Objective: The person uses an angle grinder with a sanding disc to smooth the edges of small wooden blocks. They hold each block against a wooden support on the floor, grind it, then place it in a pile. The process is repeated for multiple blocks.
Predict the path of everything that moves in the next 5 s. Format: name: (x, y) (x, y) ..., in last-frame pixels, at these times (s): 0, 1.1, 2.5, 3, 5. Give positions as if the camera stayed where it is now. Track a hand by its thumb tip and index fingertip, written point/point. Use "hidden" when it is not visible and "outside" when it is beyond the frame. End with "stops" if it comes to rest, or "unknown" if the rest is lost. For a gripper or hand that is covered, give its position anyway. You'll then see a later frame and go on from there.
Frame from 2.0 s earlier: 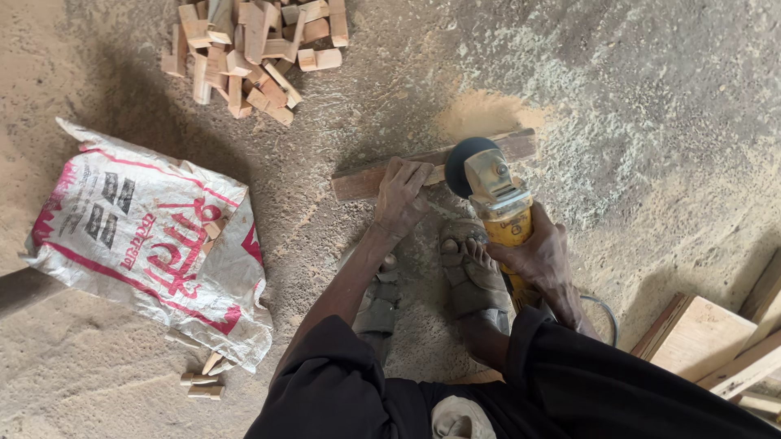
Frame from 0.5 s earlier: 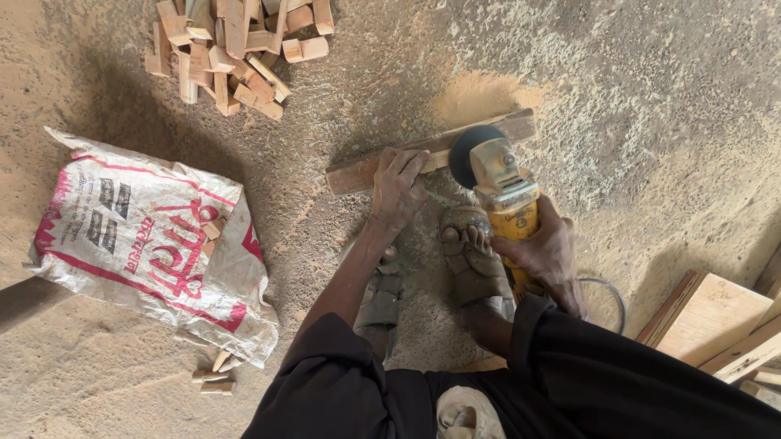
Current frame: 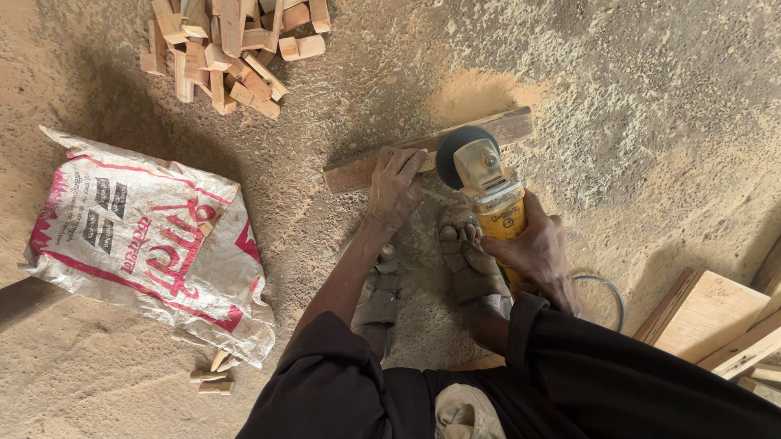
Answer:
small wooden block: (426, 162) (434, 158) (420, 161) (418, 164) outside
left hand: (412, 176)/(423, 149) (411, 175)/(423, 151) (412, 170)/(416, 144) (414, 168)/(411, 143) outside
right hand: (483, 239)/(509, 196) (493, 236)/(521, 199) (480, 252)/(500, 212) (493, 246)/(518, 214) unknown

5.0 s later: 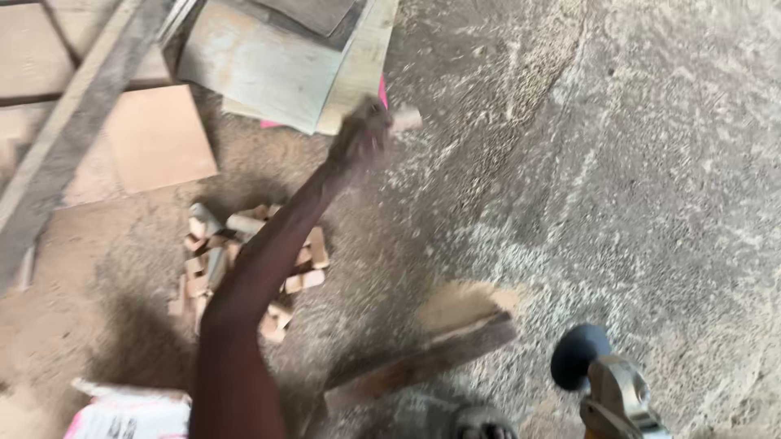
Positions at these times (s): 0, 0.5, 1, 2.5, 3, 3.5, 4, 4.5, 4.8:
yellow angle grinder: hidden (570, 437) outside outside outside outside outside outside (502, 437)
small wooden block: (404, 119) (404, 365) (421, 381) (460, 392) (454, 385) (433, 376) (426, 377) (424, 381) (420, 382)
left hand: (396, 120)/(397, 111) (389, 368)/(393, 366) (399, 388)/(394, 351) (433, 423)/(450, 397) (437, 398)/(444, 382) (420, 387)/(418, 362) (410, 385)/(413, 367) (409, 391)/(408, 371) (404, 391)/(407, 370)

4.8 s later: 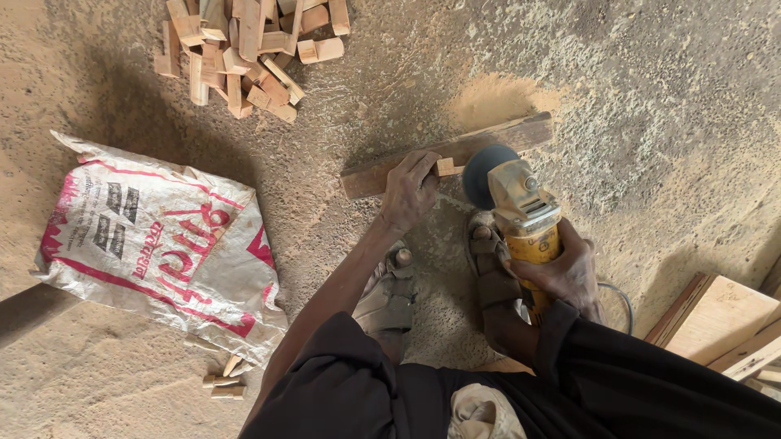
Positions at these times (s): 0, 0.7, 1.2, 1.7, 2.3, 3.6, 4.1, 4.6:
yellow angle grinder: (527, 217) (540, 211) (525, 211) (518, 209) (505, 205) (551, 215) (535, 212) (528, 210)
right hand: (511, 264)/(535, 226) (520, 257)/(542, 225) (509, 258)/(531, 221) (505, 258)/(527, 219) (494, 256)/(516, 216) (527, 259)/(552, 228) (518, 260)/(538, 223) (511, 256)/(534, 219)

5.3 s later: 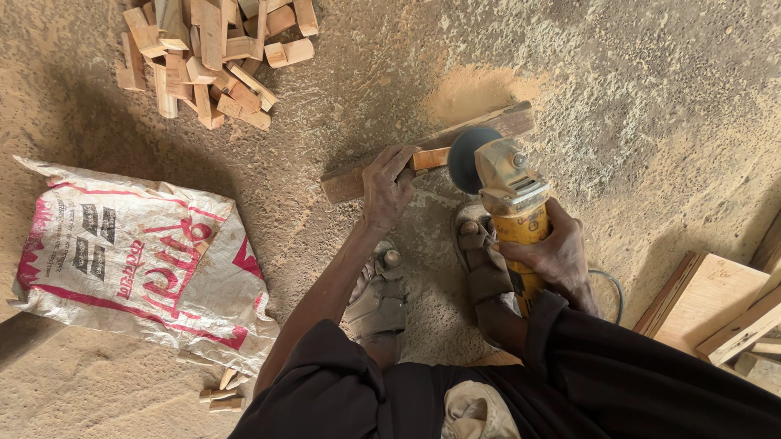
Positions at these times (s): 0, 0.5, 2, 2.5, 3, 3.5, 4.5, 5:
yellow angle grinder: (514, 198) (516, 196) (509, 199) (498, 197) (493, 197) (490, 195) (542, 197) (542, 200)
small wooden block: (430, 159) (430, 160) (428, 158) (420, 157) (416, 157) (413, 157) (422, 157) (410, 147)
left hand: (405, 172)/(416, 146) (405, 172)/(416, 146) (407, 171)/(416, 145) (405, 171)/(414, 144) (404, 168)/(412, 142) (406, 166)/(410, 137) (434, 178)/(423, 133) (424, 162)/(420, 123)
right hand: (498, 247)/(520, 208) (500, 246)/(521, 207) (497, 249)/(517, 208) (487, 248)/(508, 207) (483, 247)/(504, 205) (479, 246)/(501, 204) (514, 244)/(538, 213) (516, 245)/(542, 215)

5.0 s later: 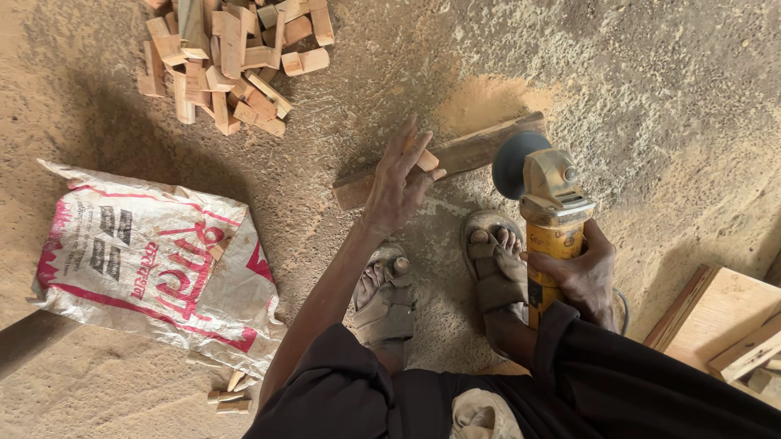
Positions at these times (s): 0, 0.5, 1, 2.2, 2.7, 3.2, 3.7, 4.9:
yellow angle grinder: (554, 211) (558, 213) (559, 213) (555, 214) (530, 217) (496, 214) (489, 212) (502, 197)
small wooden block: (422, 156) (422, 171) (423, 171) (418, 174) (421, 175) (417, 175) (413, 176) (421, 171)
left hand: (436, 171)/(433, 133) (423, 170)/(437, 155) (417, 170)/(429, 154) (430, 195)/(417, 176) (403, 186)/(408, 166) stops
right hand: (527, 256)/(553, 226) (529, 256)/(555, 229) (528, 258)/(557, 228) (525, 257)/(553, 228) (511, 263)/(535, 224) (490, 260)/(512, 215) (484, 261)/(506, 212) (491, 248)/(514, 207)

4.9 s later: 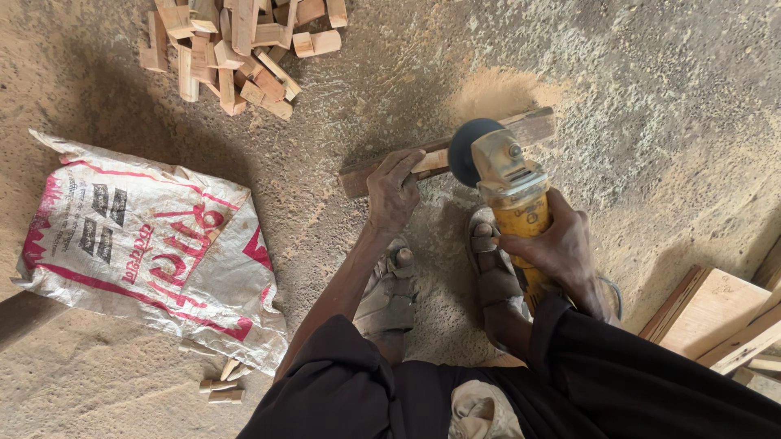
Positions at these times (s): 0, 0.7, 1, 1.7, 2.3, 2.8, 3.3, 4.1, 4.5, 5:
yellow angle grinder: (512, 189) (501, 197) (518, 194) (539, 211) stops
small wooden block: (431, 161) (427, 164) (434, 162) (448, 164) (445, 161) (445, 162) (445, 165) (452, 167) (447, 169) (448, 173)
left hand: (412, 173)/(422, 152) (410, 177)/(421, 152) (416, 172)/(423, 152) (427, 177)/(435, 148) (429, 168)/(436, 144) (428, 167)/(435, 144) (431, 170)/(437, 146) (432, 171)/(446, 151) (429, 179)/(447, 154) (433, 169)/(449, 154)
right hand: (500, 240)/(523, 200) (496, 247)/(519, 206) (505, 242)/(530, 202) (517, 255)/(539, 213) (512, 259)/(531, 210) (514, 257)/(533, 210) (514, 256)/(533, 211) (520, 260)/(541, 212) stops

